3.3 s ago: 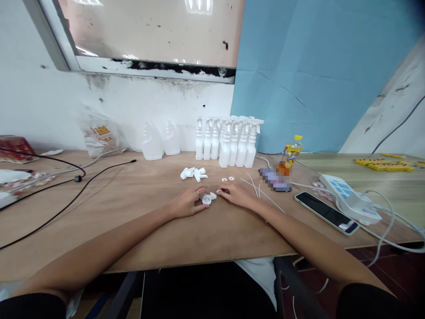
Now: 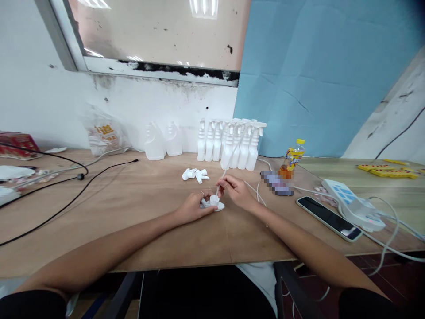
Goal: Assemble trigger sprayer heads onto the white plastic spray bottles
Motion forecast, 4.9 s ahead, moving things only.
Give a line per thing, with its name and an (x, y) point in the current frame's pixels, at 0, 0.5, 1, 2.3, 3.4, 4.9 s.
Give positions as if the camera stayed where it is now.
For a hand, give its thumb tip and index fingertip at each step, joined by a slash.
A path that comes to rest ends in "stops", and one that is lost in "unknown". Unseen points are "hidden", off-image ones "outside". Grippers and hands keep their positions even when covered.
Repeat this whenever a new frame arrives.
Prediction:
white plastic bottle: (173, 141) (173, 141) (173, 141) (176, 144) (152, 181) (168, 191)
white trigger sprayer head: (214, 203) (214, 203) (214, 203) (241, 168) (264, 151) (218, 191)
thin white dip tube: (227, 167) (220, 169) (219, 167) hidden (218, 164) hidden
left hand: (222, 209)/(220, 200) (222, 209)/(218, 201) (222, 209)/(220, 200) (191, 134)/(188, 135) (196, 172)/(197, 158) (209, 200)/(212, 193)
right hand: (225, 182)/(223, 189) (218, 194)/(221, 197) (219, 193)/(223, 198) (244, 178)/(242, 163) (274, 153)/(265, 158) (215, 203)/(219, 190)

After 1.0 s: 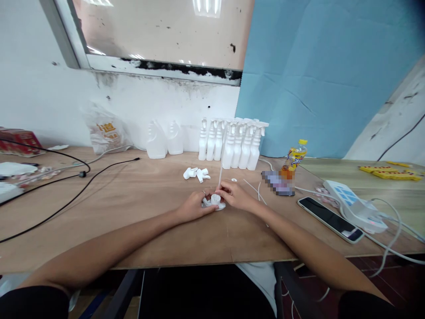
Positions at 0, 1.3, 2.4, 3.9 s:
white plastic bottle: (175, 139) (179, 142) (156, 179) (171, 190)
white trigger sprayer head: (215, 202) (243, 167) (266, 151) (220, 191)
left hand: (223, 208)/(221, 199) (193, 133)/(190, 134) (198, 171)/(199, 157) (210, 199)/(214, 192)
right hand: (221, 192)/(225, 197) (246, 177)/(245, 163) (277, 152)/(267, 158) (216, 202)/(220, 189)

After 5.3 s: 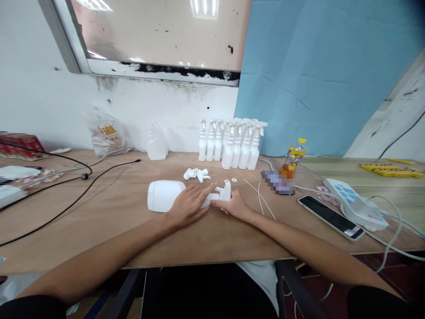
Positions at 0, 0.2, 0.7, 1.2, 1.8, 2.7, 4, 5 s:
white plastic bottle: (170, 196) (169, 195) (168, 194) (205, 183) (211, 144) (219, 149) (220, 153) (220, 153)
white trigger sprayer head: (222, 192) (221, 192) (219, 195) (241, 162) (209, 115) (222, 128) stops
white trigger sprayer head: (203, 175) (203, 175) (203, 175) (203, 175) (203, 175) hidden (217, 194) (217, 196)
left hand: (214, 203)/(221, 184) (212, 203)/(219, 182) (213, 203)/(215, 193) (206, 197)/(205, 167) (221, 158)/(208, 145) (231, 163)/(217, 149) (224, 198)/(220, 192) (220, 204)/(221, 194)
right hand: (215, 203)/(219, 201) (214, 201)/(219, 202) (212, 206)/(214, 202) (240, 169)/(243, 174) (230, 191)/(227, 184) (230, 191)/(225, 186) (233, 183)/(229, 184) (235, 185)/(230, 183)

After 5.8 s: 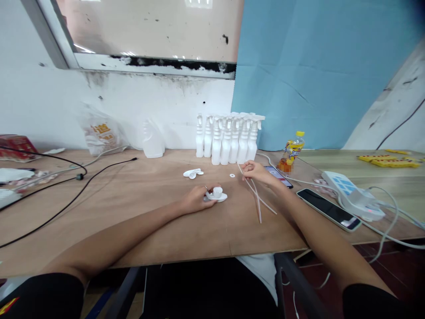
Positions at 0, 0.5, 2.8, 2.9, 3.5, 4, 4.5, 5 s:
white plastic bottle: (153, 143) (153, 143) (156, 143) (156, 143) (181, 164) (184, 170) (185, 174) (190, 177)
white trigger sprayer head: (216, 194) (218, 197) (245, 164) (246, 161) (269, 147) (268, 147) (272, 147) (252, 154)
thin white dip tube: (255, 190) (257, 165) (216, 169) (217, 172) (234, 146) (234, 150) (236, 153) (229, 163)
left hand: (220, 202)/(225, 189) (227, 203)/(225, 195) (167, 144)/(154, 137) (168, 146)/(156, 139) (182, 167)/(183, 154) (185, 173)/(187, 161) (186, 176)/(189, 164) (190, 181)/(194, 168)
right hand: (247, 176)/(247, 170) (250, 159)/(247, 159) (250, 170)/(244, 162) (253, 167)/(245, 161) (275, 149)/(272, 149) (270, 151)/(268, 151) (274, 151)/(274, 152) (253, 160)/(253, 159)

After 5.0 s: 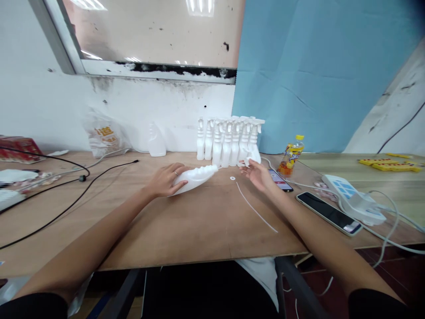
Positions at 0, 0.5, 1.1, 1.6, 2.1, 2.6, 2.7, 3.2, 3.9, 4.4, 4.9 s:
white plastic bottle: (191, 179) (198, 188) (198, 188) (198, 190) (200, 192) (199, 190) (199, 190) (176, 187) (201, 181) (192, 150) (207, 149)
white trigger sprayer head: (252, 157) (233, 179) (232, 180) (233, 180) (233, 187) (232, 180) (233, 180) (227, 187) (236, 173) (189, 116) (209, 125)
left hand: (191, 183)/(195, 170) (198, 191)/(204, 178) (199, 192)/(205, 178) (198, 193)/(205, 179) (198, 194)/(205, 181) (198, 193)/(204, 180) (201, 194)/(206, 180) (218, 199)/(218, 187) (205, 188)/(204, 173) (196, 150)/(190, 152) (217, 152)/(207, 153)
right hand: (253, 162)/(253, 162) (228, 186)/(230, 181) (228, 192)/(228, 178) (228, 192)/(230, 188) (226, 195)/(233, 195) (226, 189)/(232, 194) (225, 189)/(232, 194) (219, 199)/(228, 200) (228, 184)/(232, 184) (231, 183)/(232, 177) (231, 184)/(229, 179)

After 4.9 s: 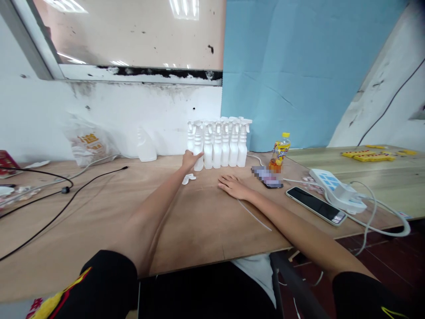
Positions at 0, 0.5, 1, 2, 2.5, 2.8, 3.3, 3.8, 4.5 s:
white trigger sprayer head: (189, 178) (189, 178) (200, 189) (205, 195) (207, 196) (207, 196) (210, 204) stops
small white ring gasket: hidden hidden (219, 181) (208, 190) hidden hidden hidden hidden hidden
thin white dip tube: (251, 213) (251, 213) (251, 213) (251, 213) (250, 209) (251, 191) (247, 193) (218, 179) (202, 177)
left hand: (208, 154)/(199, 155) (199, 171)/(194, 170) (208, 194)/(210, 187) (212, 202)/(213, 195) (211, 202)/(213, 193) (211, 203)/(214, 194) (216, 209)/(220, 200) (216, 211)/(221, 202) (217, 211)/(215, 207)
right hand: (223, 185)/(222, 181) (228, 183)/(223, 184) (224, 181)/(224, 183) (216, 201)/(214, 196) (239, 192)/(236, 188) (241, 192)/(235, 185) (233, 178)/(227, 173) (216, 189)/(220, 192) (212, 198)/(219, 200)

